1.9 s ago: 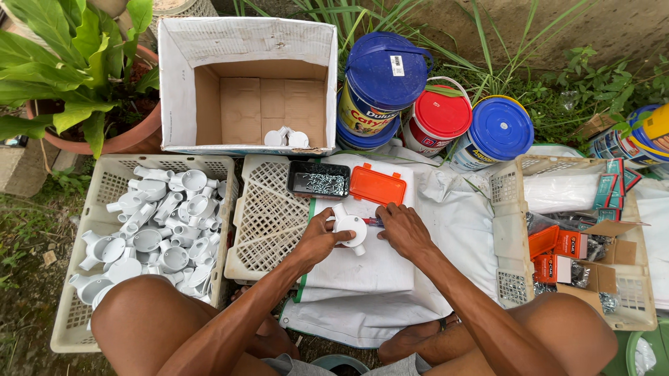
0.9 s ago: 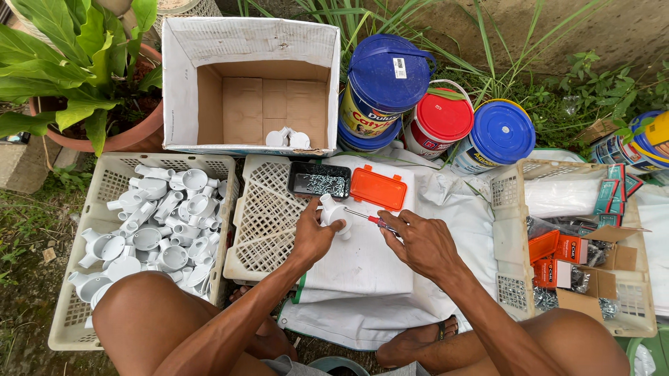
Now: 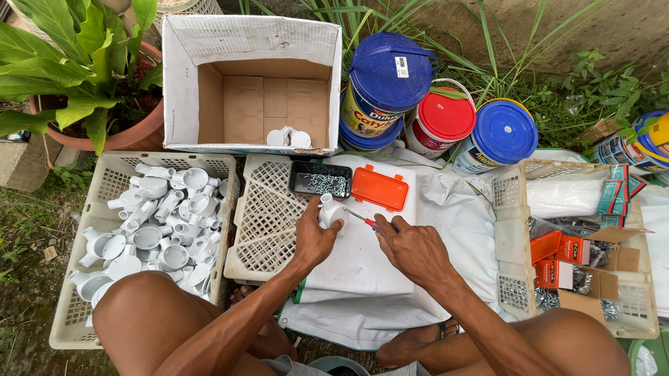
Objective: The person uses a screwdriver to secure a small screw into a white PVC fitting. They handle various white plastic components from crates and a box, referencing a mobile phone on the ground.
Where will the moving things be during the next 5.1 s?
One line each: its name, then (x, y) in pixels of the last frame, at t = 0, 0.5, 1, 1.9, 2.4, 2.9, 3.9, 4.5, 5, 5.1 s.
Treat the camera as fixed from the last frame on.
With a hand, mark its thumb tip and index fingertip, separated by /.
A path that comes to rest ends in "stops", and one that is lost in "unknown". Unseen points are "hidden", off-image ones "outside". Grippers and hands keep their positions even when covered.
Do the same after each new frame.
red and blue screwdriver: (372, 223) (378, 224) (379, 220) (379, 218) (377, 223) (381, 222) (384, 223) (384, 220) stops
right hand: (382, 234)/(378, 221) (384, 227)/(382, 231) (382, 228)/(388, 221) (382, 225)/(384, 213) (378, 224)/(377, 235) (385, 231)/(385, 217) (382, 232)/(385, 221) (384, 222)/(385, 228) (389, 222)/(389, 211) (386, 223)/(388, 211)

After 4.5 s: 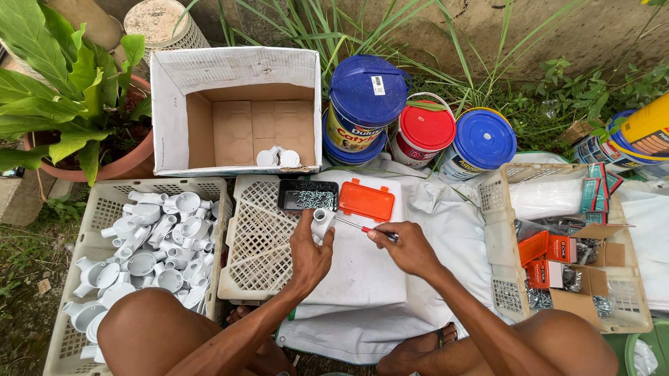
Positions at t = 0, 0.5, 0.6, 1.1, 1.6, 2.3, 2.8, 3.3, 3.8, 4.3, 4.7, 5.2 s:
right hand: (370, 232)/(371, 238) (373, 232)/(373, 221) (371, 234)/(372, 222) (371, 234)/(372, 240) (367, 233)/(369, 222) (372, 230)/(371, 220) (365, 232)/(366, 241) (368, 231)/(369, 221) (364, 233)/(365, 240) (365, 238)/(370, 231) (365, 234)/(363, 222) (366, 233)/(363, 240)

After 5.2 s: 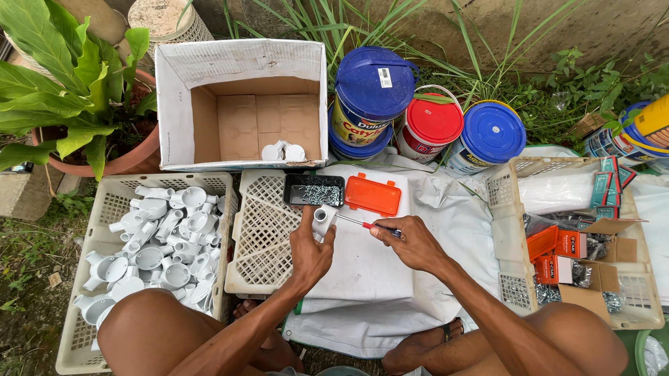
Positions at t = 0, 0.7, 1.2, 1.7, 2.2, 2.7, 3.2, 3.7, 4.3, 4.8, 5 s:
white PVC junction fitting: (323, 219) (319, 218) (315, 218) (316, 219) (309, 217) (306, 217) (306, 216) (318, 210) (345, 210) (351, 217) (351, 218)
left hand: (332, 229)/(324, 212) (331, 226)/(317, 210) (322, 221)/(301, 210) (324, 220)/(304, 210) (316, 217)/(300, 207) (312, 216)/(296, 207) (311, 218)/(295, 208) (317, 210)/(309, 200) (346, 213)/(342, 202) (346, 214)/(348, 206) (347, 213)/(349, 207)
right hand: (373, 228)/(370, 235) (369, 227)/(367, 229) (370, 236)/(367, 227) (351, 200)/(349, 194) (338, 186)/(338, 192) (332, 187)/(332, 195) (330, 190)/(332, 196) (334, 187)/(335, 182) (364, 214)/(360, 201) (368, 225)/(364, 213) (369, 225)/(365, 214)

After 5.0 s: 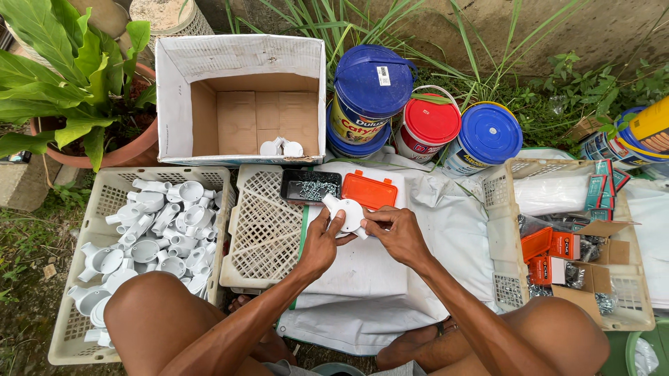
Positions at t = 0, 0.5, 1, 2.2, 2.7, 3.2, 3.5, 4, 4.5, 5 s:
white PVC junction fitting: (347, 215) (340, 204) (342, 204) (341, 204) (340, 204) (339, 204) (340, 204) (340, 204) (335, 203) (330, 201)
left hand: (343, 210)/(346, 204) (341, 207)/(331, 194) (344, 209)/(334, 198) (344, 207)/(333, 196) (341, 207)/(331, 196) (341, 205)/(330, 194) (344, 216)/(329, 197) (346, 219)/(329, 196) (340, 218)/(321, 194) (337, 216)/(317, 191)
right hand: (365, 223)/(361, 212) (357, 225)/(354, 216) (354, 225)/(351, 216) (352, 219)/(349, 215) (351, 220)/(348, 219) (353, 220)/(347, 218) (350, 219)/(347, 217) (349, 223)/(349, 215) (368, 242)/(366, 226) (375, 227)/(373, 221)

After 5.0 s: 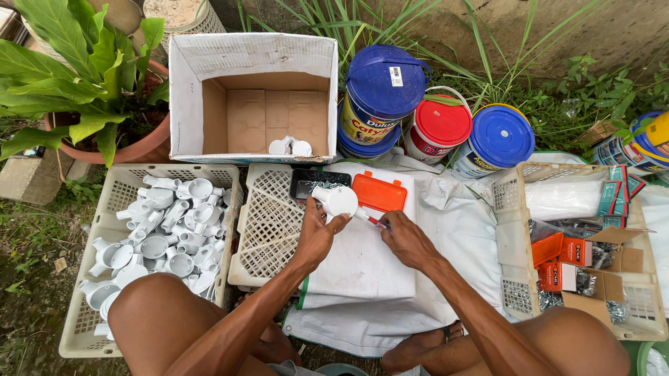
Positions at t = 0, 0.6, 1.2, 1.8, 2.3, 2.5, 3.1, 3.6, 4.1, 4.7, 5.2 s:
red and blue screwdriver: (376, 222) (389, 222) (380, 226) (387, 224) (388, 224) (388, 227) (388, 228) (389, 221) (387, 235) (382, 221) (383, 219)
left hand: (346, 217)/(327, 192) (346, 215)/(327, 190) (344, 220)/(327, 194) (345, 221)/(333, 189) (346, 223)/(334, 191) (346, 221)/(334, 190) (346, 222)/(335, 191) (347, 218)/(335, 186) (346, 223)/(340, 190) (338, 216)/(331, 185) (342, 214)/(332, 181)
right hand: (384, 228)/(382, 222) (396, 228)/(391, 218) (389, 235)/(384, 224) (387, 227)/(398, 228) (385, 232)/(395, 226) (383, 230)/(396, 234) (382, 231)/(389, 230) (389, 225)/(393, 216) (382, 232)/(381, 250) (379, 225)/(381, 216) (383, 228)/(382, 214)

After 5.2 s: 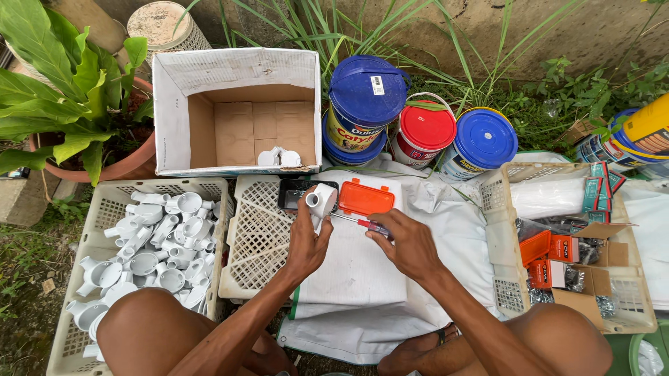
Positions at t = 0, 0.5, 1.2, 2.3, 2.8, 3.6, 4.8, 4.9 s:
right hand: (370, 232)/(368, 218) (365, 230)/(361, 236) (359, 228)/(362, 220) (362, 232)/(360, 244) (364, 228)/(368, 216) (364, 231)/(365, 220) (361, 231)/(363, 245) (362, 231)/(364, 245)

